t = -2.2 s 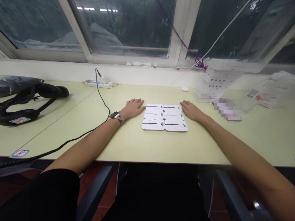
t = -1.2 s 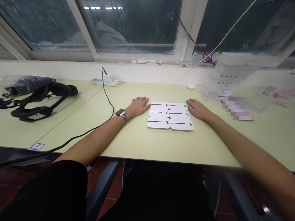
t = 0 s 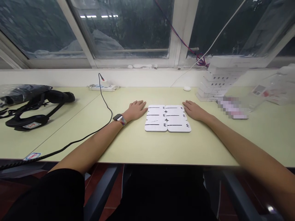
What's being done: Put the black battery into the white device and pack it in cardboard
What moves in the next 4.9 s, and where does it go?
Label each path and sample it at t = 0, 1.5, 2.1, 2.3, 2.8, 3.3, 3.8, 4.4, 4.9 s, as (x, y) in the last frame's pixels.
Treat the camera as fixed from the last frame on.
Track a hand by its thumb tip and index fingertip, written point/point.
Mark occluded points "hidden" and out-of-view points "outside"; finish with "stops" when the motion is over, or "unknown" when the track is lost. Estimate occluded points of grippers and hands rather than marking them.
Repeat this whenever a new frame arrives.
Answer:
white pocket device: (179, 127) (179, 127) (179, 127) (177, 127) (183, 145) (173, 142) (175, 144) (173, 144) (172, 143)
left hand: (147, 107)/(147, 104) (147, 108)/(146, 103) (147, 107)/(147, 104) (146, 107)/(147, 104) (147, 107)/(147, 105) (171, 129)/(176, 119) (176, 153)/(182, 139) (174, 152)/(180, 138) (173, 151)/(182, 137)
right hand: (185, 106)/(182, 103) (185, 106)/(182, 103) (185, 111)/(180, 107) (180, 134)/(173, 130) (187, 150)/(181, 142) (175, 133)/(174, 134) (187, 150)/(180, 147) (186, 146)/(179, 145) (183, 148)/(179, 146)

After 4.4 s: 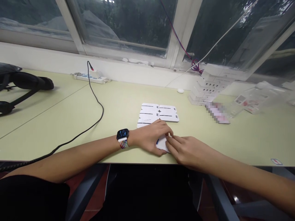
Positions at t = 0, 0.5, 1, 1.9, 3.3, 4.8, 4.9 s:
white pocket device: (163, 144) (163, 143) (165, 145) (169, 146) (161, 144) (166, 144) (166, 144)
white back cover: (163, 144) (162, 143) (166, 144) (183, 129) (169, 114) stops
black battery: hidden hidden hidden (167, 143) (162, 141) (176, 141) (179, 141)
left hand: (165, 153)/(172, 139) (164, 151)/(173, 138) (164, 153)/(174, 135) (171, 155)/(175, 124) (159, 152)/(167, 123) stops
right hand: (177, 147)/(170, 145) (174, 149)/(170, 146) (177, 152)/(168, 145) (192, 128)/(191, 131) (167, 140)/(169, 144) (182, 139)/(183, 139) (183, 144)/(185, 138)

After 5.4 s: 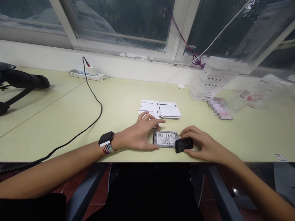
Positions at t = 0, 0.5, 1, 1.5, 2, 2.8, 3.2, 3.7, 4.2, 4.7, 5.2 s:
black battery: (184, 145) (187, 146) (190, 149) (185, 138) (186, 138) (187, 137) (179, 134) (169, 135) (167, 138) stops
right hand: (186, 150)/(180, 141) (195, 150)/(181, 137) (201, 154)/(191, 144) (190, 144)/(188, 136) (191, 143)/(189, 134) (191, 142)/(191, 132) (178, 140)/(177, 123) (166, 144)/(158, 126) (164, 145)/(159, 134) (174, 142)/(162, 133) (175, 117)/(170, 116)

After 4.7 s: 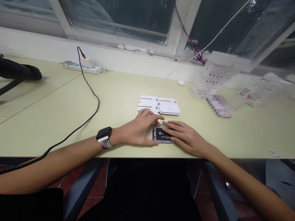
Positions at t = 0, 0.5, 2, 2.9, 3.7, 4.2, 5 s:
white pocket device: (164, 136) (166, 135) (166, 138) (165, 138) (167, 134) (166, 138) (170, 94)
white back cover: (169, 107) (169, 107) (166, 137) (165, 137) (167, 137) hidden hidden
left hand: (158, 145)/(165, 121) (159, 145)/(165, 118) (160, 150)/(163, 132) (159, 145)/(162, 136) (161, 137)/(161, 138) (160, 149)/(166, 133) (154, 122)/(159, 113)
right hand: (173, 138)/(161, 129) (174, 113)/(170, 112) (175, 145)/(168, 133) (176, 143)/(168, 134) (176, 137)/(170, 137) (177, 144)/(170, 135) (172, 98)/(169, 94)

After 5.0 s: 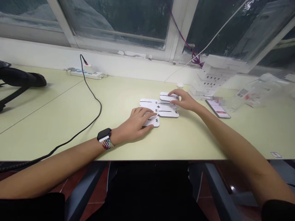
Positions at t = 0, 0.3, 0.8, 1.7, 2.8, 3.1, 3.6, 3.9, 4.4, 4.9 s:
white pocket device: (169, 97) (167, 98) (166, 97) (166, 102) stops
white pocket device: (169, 114) (169, 114) (165, 114) (165, 123) (167, 136) (164, 139) (162, 141) stops
white pocket device: (167, 106) (167, 106) (162, 105) (162, 113) (169, 112) stops
white back cover: hidden hidden hidden hidden (167, 135) (164, 138) (162, 140) stops
left hand: (154, 125)/(159, 115) (153, 125)/(157, 119) (155, 125)/(157, 113) (155, 125)/(157, 114) (162, 150)/(170, 125) (164, 148)/(169, 133) (163, 148)/(168, 135) (163, 148)/(169, 133) (161, 147)/(171, 129) (162, 148)/(171, 129)
right hand: (171, 101)/(169, 97) (169, 100)/(164, 97) (162, 104)/(161, 99) (164, 111)/(163, 104) (174, 128)/(170, 130) (177, 140)/(172, 138) (175, 145)/(172, 146) (175, 144)/(169, 145) (172, 141)/(169, 143) (177, 146)/(169, 145)

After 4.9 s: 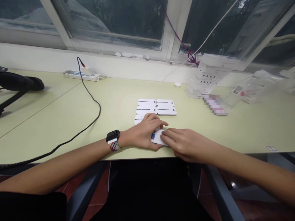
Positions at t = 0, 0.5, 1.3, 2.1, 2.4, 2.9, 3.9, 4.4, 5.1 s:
white pocket device: (159, 138) (162, 141) (162, 137) (162, 137) (159, 139) (153, 140) (161, 138) (160, 134) (160, 135)
white back cover: (159, 138) (162, 140) (167, 124) (150, 118) (150, 119) (155, 118) stops
black battery: hidden hidden (162, 137) (162, 137) (159, 137) (154, 139) (174, 132) (179, 132) (179, 133)
left hand: (161, 146)/(169, 127) (160, 149)/(169, 128) (162, 144)/(161, 114) (148, 124)/(149, 115) (151, 141)/(155, 122) (153, 148)/(156, 131) (152, 146)/(156, 130) (151, 145)/(154, 129) (152, 145)/(154, 128)
right hand: (175, 144)/(167, 143) (173, 141)/(164, 139) (175, 123)/(177, 123) (161, 116)/(160, 115) (162, 135)/(162, 140) (154, 137)/(155, 142) (181, 136)/(187, 130) (188, 137)/(186, 127) (188, 138)/(184, 127)

